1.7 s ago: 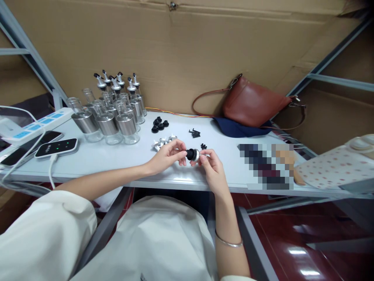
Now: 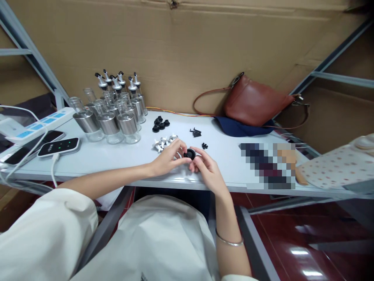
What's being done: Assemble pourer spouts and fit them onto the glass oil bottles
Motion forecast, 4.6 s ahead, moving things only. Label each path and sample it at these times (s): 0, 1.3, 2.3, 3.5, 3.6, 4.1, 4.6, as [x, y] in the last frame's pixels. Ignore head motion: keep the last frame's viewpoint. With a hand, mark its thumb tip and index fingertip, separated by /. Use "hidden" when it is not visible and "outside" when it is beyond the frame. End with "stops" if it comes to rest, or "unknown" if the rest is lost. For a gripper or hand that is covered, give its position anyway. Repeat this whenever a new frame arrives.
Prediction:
silver pourer spout: [195, 155] [194, 157] [189, 162] [193, 156] [193, 156] [194, 154] [192, 151]
black ribbed stopper: [190, 155] [193, 158] [189, 163] [192, 157] [192, 157] [193, 157] [191, 154]
left hand: [192, 159]/[185, 154] [194, 165]/[191, 155] [186, 170]/[184, 162] [193, 161]/[193, 155] [193, 162]/[193, 155] [192, 162]/[193, 155] [191, 163]/[193, 152]
right hand: [195, 157]/[190, 149] [194, 162]/[192, 154] [190, 169]/[190, 163] [195, 160]/[194, 155] [195, 161]/[194, 155] [195, 162]/[196, 155] [218, 151]/[200, 166]

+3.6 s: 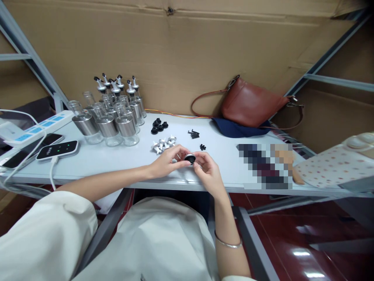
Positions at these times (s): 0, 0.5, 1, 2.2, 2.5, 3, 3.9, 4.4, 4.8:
silver pourer spout: [191, 157] [191, 155] [189, 152] [192, 155] [190, 153] [185, 151] [185, 151] [184, 152] [185, 158]
black ribbed stopper: [190, 158] [191, 158] [189, 156] [192, 161] [190, 159] [184, 158] [182, 157] [183, 159] [183, 165]
black spout lever: hidden hidden hidden hidden hidden [195, 133] [195, 134] [190, 140] [188, 152]
left hand: [191, 163]/[190, 157] [190, 163]/[190, 156] [189, 164]/[191, 154] [188, 160]/[194, 156] [186, 157]/[190, 154] [185, 158]/[180, 152] [186, 156]/[178, 151] [186, 159]/[178, 152] [180, 164]/[181, 155]
right hand: [193, 162]/[192, 156] [193, 163]/[194, 156] [215, 152]/[198, 167] [202, 155]/[188, 154] [207, 150]/[192, 153] [203, 136]/[198, 137] [203, 138]/[197, 138] [197, 142]/[196, 143] [191, 153]/[190, 160]

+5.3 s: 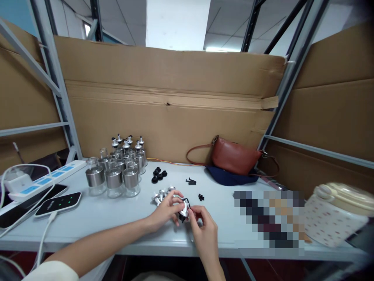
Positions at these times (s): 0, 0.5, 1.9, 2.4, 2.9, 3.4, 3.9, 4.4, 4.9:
silver pourer spout: [185, 210] [185, 214] [186, 209] [189, 204] [190, 203] [192, 203] [201, 201] [212, 200] [194, 177]
black ribbed stopper: [182, 217] [182, 220] [182, 216] [185, 210] [190, 210] [192, 209] [199, 208] [208, 205] [192, 186]
black spout lever: [188, 203] [188, 205] [188, 202] [192, 199] [192, 197] [194, 197] [203, 196] [216, 193] [197, 169]
glass oil bottle with steel sleeve: [131, 179] [131, 179] [131, 179] [131, 179] [131, 179] [135, 181] [184, 214] [186, 212] [187, 213]
left hand: [187, 205]/[183, 200] [188, 206]/[184, 198] [187, 205]/[186, 201] [186, 203]/[187, 202] [150, 170]/[150, 160] [137, 166]/[132, 156] [186, 193]/[183, 178] [199, 201]/[198, 188] [189, 189]/[197, 197]
right hand: [190, 210]/[189, 215] [193, 211]/[192, 213] [186, 216]/[187, 200] [186, 215]/[186, 204] [191, 214]/[189, 205] [194, 213]/[193, 204] [199, 213]/[200, 203] [208, 208]/[212, 197] [187, 198]/[188, 177]

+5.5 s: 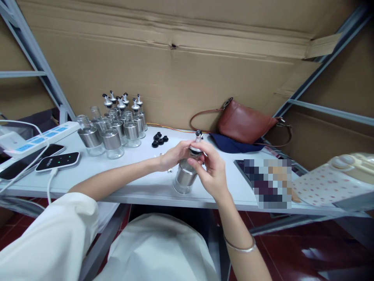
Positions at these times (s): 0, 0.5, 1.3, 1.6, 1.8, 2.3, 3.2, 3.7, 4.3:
silver pourer spout: [198, 144] [196, 148] [161, 138] [125, 119] [125, 119] stops
black ribbed stopper: [195, 154] [194, 155] [161, 147] hidden hidden hidden hidden hidden hidden
black spout lever: [199, 134] [199, 138] [159, 126] [122, 113] [124, 112] stops
glass oil bottle with steel sleeve: [186, 174] [178, 174] [161, 173] [131, 146] [132, 143] stops
silver pourer spout: hidden hidden hidden hidden hidden hidden [172, 155] [179, 148] [202, 161]
right hand: [190, 158]/[189, 145] [191, 159]/[189, 150] [206, 170]/[217, 155] [192, 168]/[191, 162] [178, 174]/[180, 184] [178, 174]/[186, 184] [178, 174]/[187, 183] [190, 165]/[195, 176] [210, 161]/[205, 161]

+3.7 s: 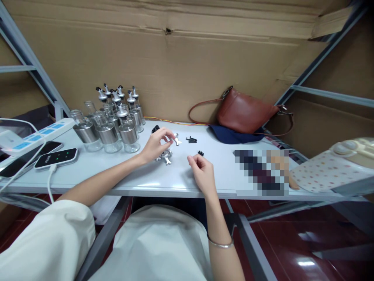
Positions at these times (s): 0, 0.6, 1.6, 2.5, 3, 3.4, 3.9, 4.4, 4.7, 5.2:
silver pourer spout: [176, 140] [200, 153] [190, 163] [190, 164] [190, 164] [190, 164] [190, 165] [189, 165] [189, 167] [188, 168]
small black spout cap: hidden hidden hidden [202, 159] [205, 167] [206, 168] [202, 166] [200, 169] [199, 170] [198, 172]
left hand: [173, 142]/[175, 141] [184, 161]/[188, 155] [189, 179]/[195, 172] [189, 180]/[195, 172] [189, 179]/[195, 171] [189, 179]/[195, 171] [188, 179]/[195, 171] [187, 177]/[195, 170] [187, 176]/[196, 170] [184, 171]/[194, 171]
right hand: [188, 157]/[193, 168] [208, 152]/[203, 153] [203, 153]/[197, 152] [200, 161]/[199, 158] [203, 166]/[200, 161] [203, 169]/[198, 161] [206, 168]/[199, 162] [195, 169]/[189, 167] [192, 171]/[189, 170] [188, 173]/[189, 174]

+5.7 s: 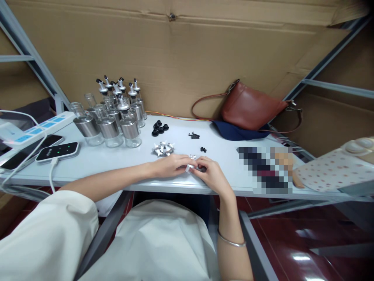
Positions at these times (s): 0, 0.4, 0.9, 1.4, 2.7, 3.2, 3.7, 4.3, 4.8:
small black spout cap: [202, 168] [201, 163] [199, 158] [197, 157] [199, 157] hidden hidden hidden hidden
black ribbed stopper: [155, 133] [155, 133] [155, 133] [155, 133] [155, 133] [155, 133] [155, 133] [156, 133] [168, 146]
left hand: [188, 169]/[198, 168] [191, 172]/[198, 167] [191, 177]/[195, 168] [191, 177]/[195, 168] [191, 176]/[195, 159] [191, 174]/[196, 157] [185, 150]/[189, 144] [152, 131]/[156, 133] [153, 130]/[161, 124]
right hand: [191, 168]/[191, 170] [199, 159]/[195, 159] [202, 156]/[201, 156] [199, 157]/[196, 157] [201, 158]/[198, 158] [202, 157]/[198, 155] [202, 157]/[200, 157] stops

